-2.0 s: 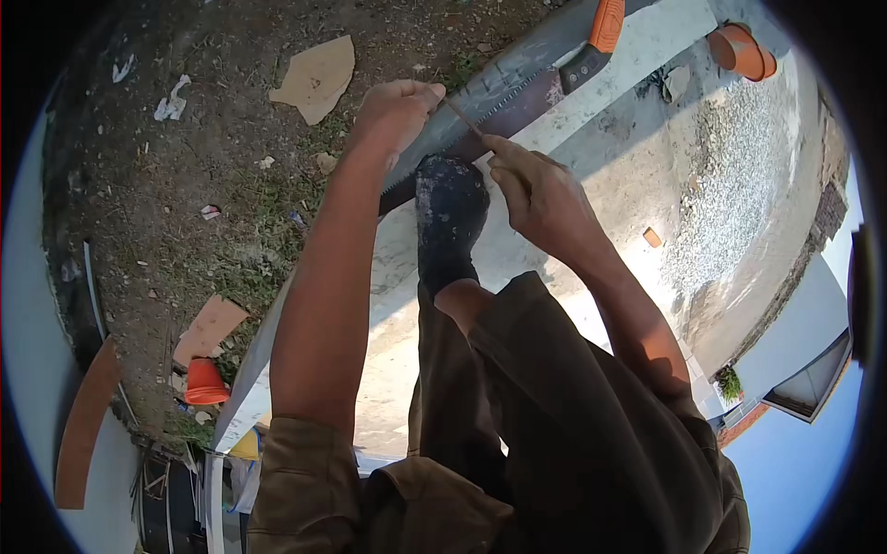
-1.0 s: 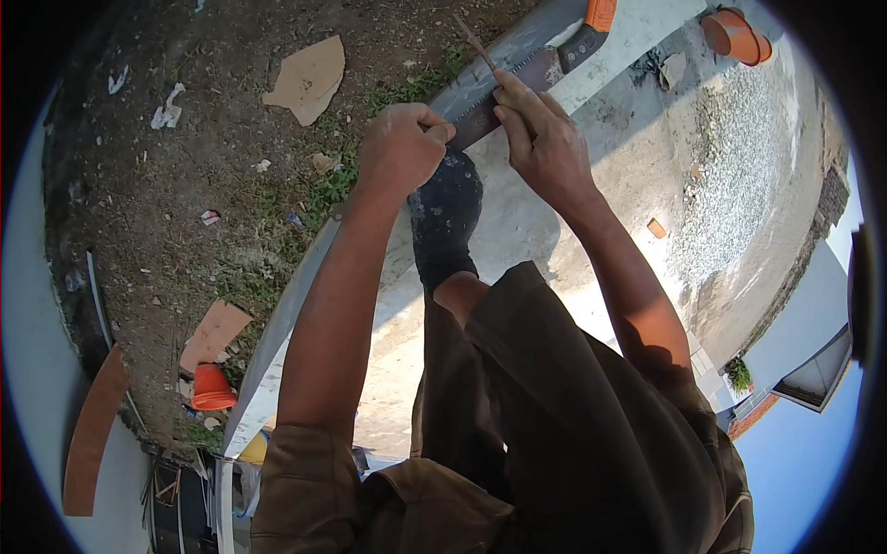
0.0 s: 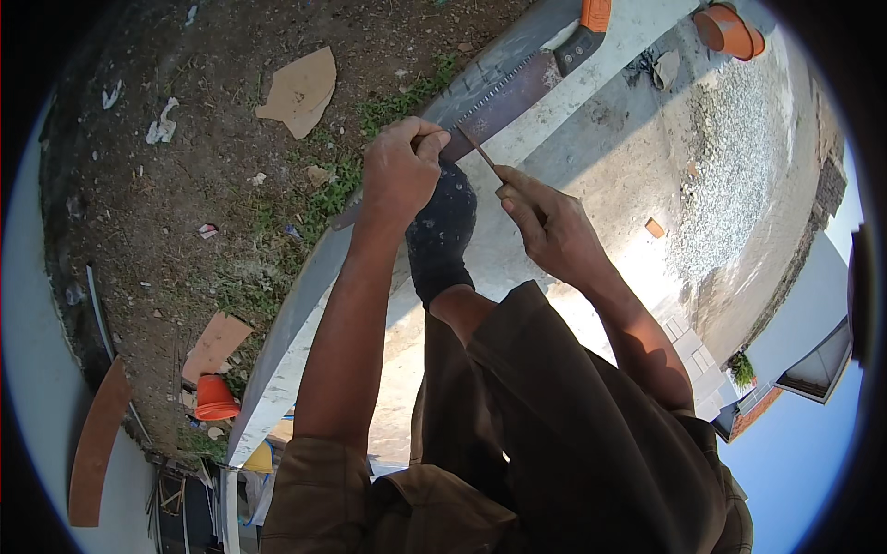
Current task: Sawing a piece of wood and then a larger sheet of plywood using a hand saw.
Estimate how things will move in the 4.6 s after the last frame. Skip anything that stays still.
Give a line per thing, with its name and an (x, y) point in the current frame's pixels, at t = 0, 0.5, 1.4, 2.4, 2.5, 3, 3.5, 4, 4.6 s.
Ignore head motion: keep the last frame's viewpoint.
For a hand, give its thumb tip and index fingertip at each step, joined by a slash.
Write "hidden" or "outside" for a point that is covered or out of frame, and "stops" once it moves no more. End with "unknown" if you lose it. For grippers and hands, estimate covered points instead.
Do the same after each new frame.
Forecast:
metal file with wooden handle: (495, 169) (452, 115) (575, 153) (558, 278) (514, 211) (476, 165) (491, 182) (454, 126) (484, 170)
left hand: (441, 134)/(433, 133) (411, 79)/(417, 95) (452, 143)/(431, 148) (450, 146)/(429, 151) (448, 147)/(429, 151) (434, 110)/(426, 123) (443, 120)/(432, 138) (409, 75)/(401, 98) (423, 172)/(404, 176)
right hand: (514, 201)/(505, 171) (473, 141)/(464, 113) (582, 194)/(580, 156) (559, 245)/(552, 207) (526, 249)/(516, 214) (500, 205)/(486, 164) (515, 219)/(503, 169) (479, 177)/(461, 138) (511, 218)/(493, 172)

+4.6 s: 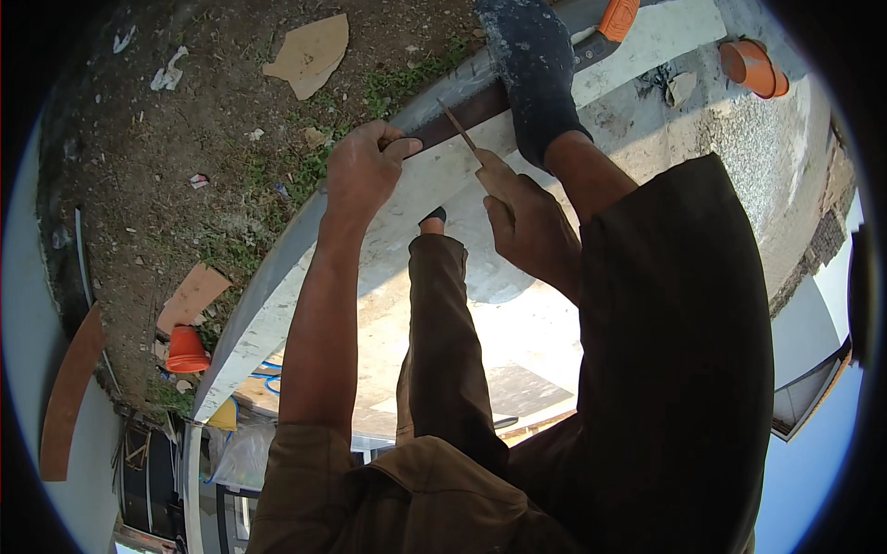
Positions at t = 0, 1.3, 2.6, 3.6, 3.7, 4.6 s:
metal file with wooden handle: (477, 154) (475, 158) (474, 171) (476, 163) (478, 166) (473, 175)
left hand: (417, 148)/(398, 149) (432, 83)/(422, 107) (434, 102)/(419, 121) (434, 97)/(421, 119) (436, 100)/(423, 120) (429, 108)/(422, 122)
right hand: (495, 203)/(485, 157) (490, 212)/(483, 162) (492, 210)/(484, 163) (496, 206)/(491, 154) (494, 209)/(490, 155) (491, 226)/(487, 173)

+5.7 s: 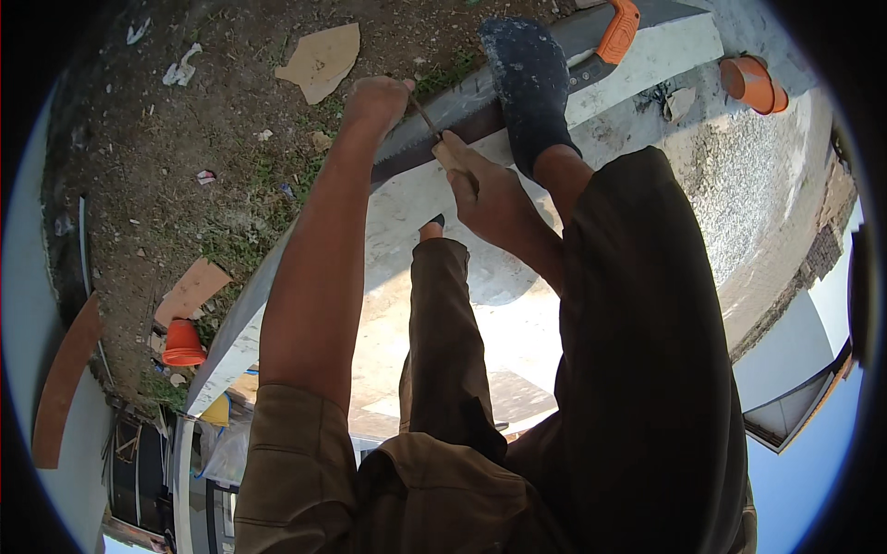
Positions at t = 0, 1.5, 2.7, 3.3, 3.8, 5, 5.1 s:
metal file with wooden handle: (439, 138) (454, 171) (445, 149) (456, 190) (460, 181) (426, 150) (425, 138)
left hand: (415, 80)/(403, 99) (422, 108)/(411, 129) (410, 87)/(402, 109) (424, 122)/(412, 140) (424, 117)/(411, 136) (404, 95)/(391, 114) (393, 81)/(382, 104)
right hand: (458, 177)/(453, 131) (467, 207)/(462, 163) (465, 195)/(461, 152) (470, 225)/(467, 182) (474, 221)/(468, 175) (439, 182)/(439, 137) (443, 180)/(440, 133)

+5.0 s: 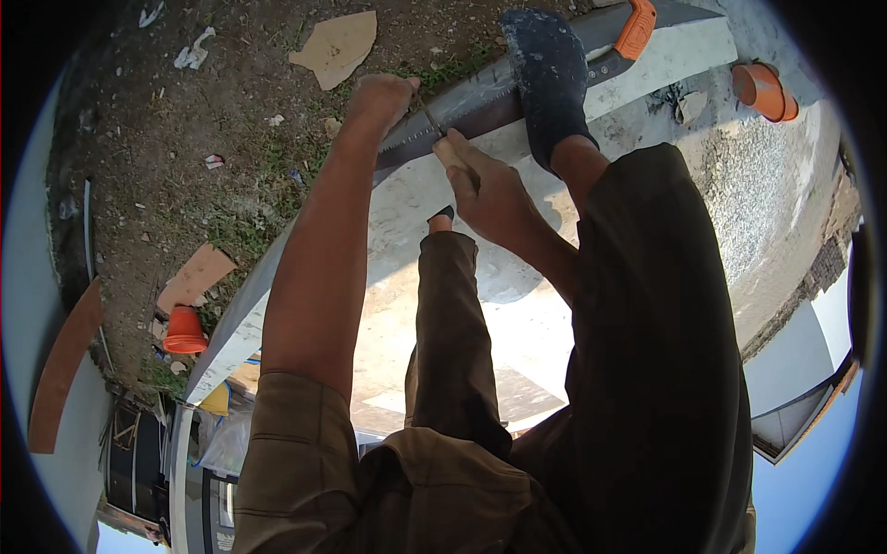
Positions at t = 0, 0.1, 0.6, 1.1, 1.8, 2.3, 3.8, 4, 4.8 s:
metal file with wooden handle: (442, 137) (442, 125) (469, 176) (461, 178) (461, 170) (433, 131) (459, 185) (443, 151) (422, 138)
left hand: (421, 82)/(407, 101) (411, 68)/(398, 91) (434, 114)/(424, 130) (431, 110)/(417, 129) (429, 105)/(414, 126) (409, 75)/(397, 94) (428, 120)/(416, 134) (421, 98)/(410, 118) (403, 79)/(386, 97)
right hand: (456, 168)/(456, 123) (460, 166)/(458, 120) (488, 228)/(480, 181) (477, 218)/(475, 170) (479, 217)/(478, 167) (451, 179)/(446, 137) (480, 235)/(471, 189) (458, 211)/(455, 167) (443, 182)/(441, 139)

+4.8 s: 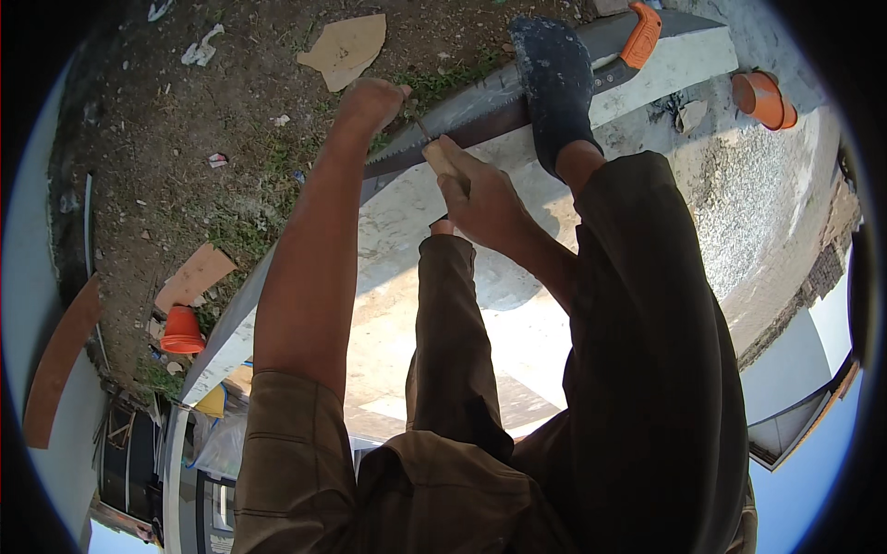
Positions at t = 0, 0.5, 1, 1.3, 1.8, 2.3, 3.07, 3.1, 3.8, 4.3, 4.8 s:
metal file with wooden handle: (430, 141) (463, 186) (447, 182) (452, 194) (450, 197) (448, 169) (455, 186) (455, 188) (442, 180) (421, 154) (452, 193)
left hand: (412, 82)/(394, 100) (429, 127)/(415, 142) (415, 115)/(403, 135) (428, 127)/(413, 143) (423, 129)/(414, 145) (412, 107)/(397, 129) (426, 121)/(414, 137) (427, 124)/(415, 140) (412, 117)/(399, 134) (406, 103)/(391, 117) (420, 132)/(409, 145)
right hand: (451, 185)/(449, 142) (482, 240)/(473, 191) (466, 224)/(461, 177) (468, 240)/(468, 190) (467, 244)/(466, 196) (466, 212)/(459, 165) (473, 236)/(470, 187) (473, 236)/(471, 188) (462, 226)/(459, 179) (441, 197)/(442, 160) (469, 241)/(462, 198)

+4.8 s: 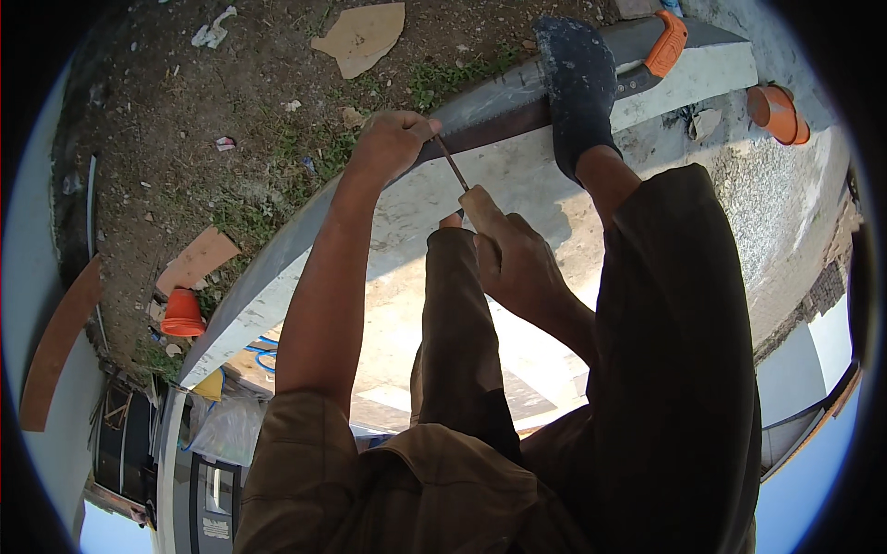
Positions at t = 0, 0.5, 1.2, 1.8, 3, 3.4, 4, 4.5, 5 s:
metal file with wooden handle: (467, 190) (454, 129) (493, 200) (494, 195) (490, 173) (487, 179) (491, 179) (477, 162) (509, 218)
hand saw with orange handle: (539, 112) (539, 112) (558, 100) (558, 100) (540, 115) stops
left hand: (437, 125)/(425, 138) (410, 72)/(408, 90) (404, 129)/(395, 118) (404, 135)/(418, 114) (436, 136)/(429, 131) (462, 120)/(445, 135) (462, 117)/(449, 135) (459, 98)/(443, 116) (396, 177)/(386, 175)
right hand: (483, 240)/(478, 196) (462, 188)/(470, 135) (522, 249)/(532, 198) (520, 243)/(528, 194) (508, 221)/(508, 178) (507, 225)/(506, 187) (515, 223)/(513, 182) (496, 202)/(499, 162) (532, 266)/(536, 221)

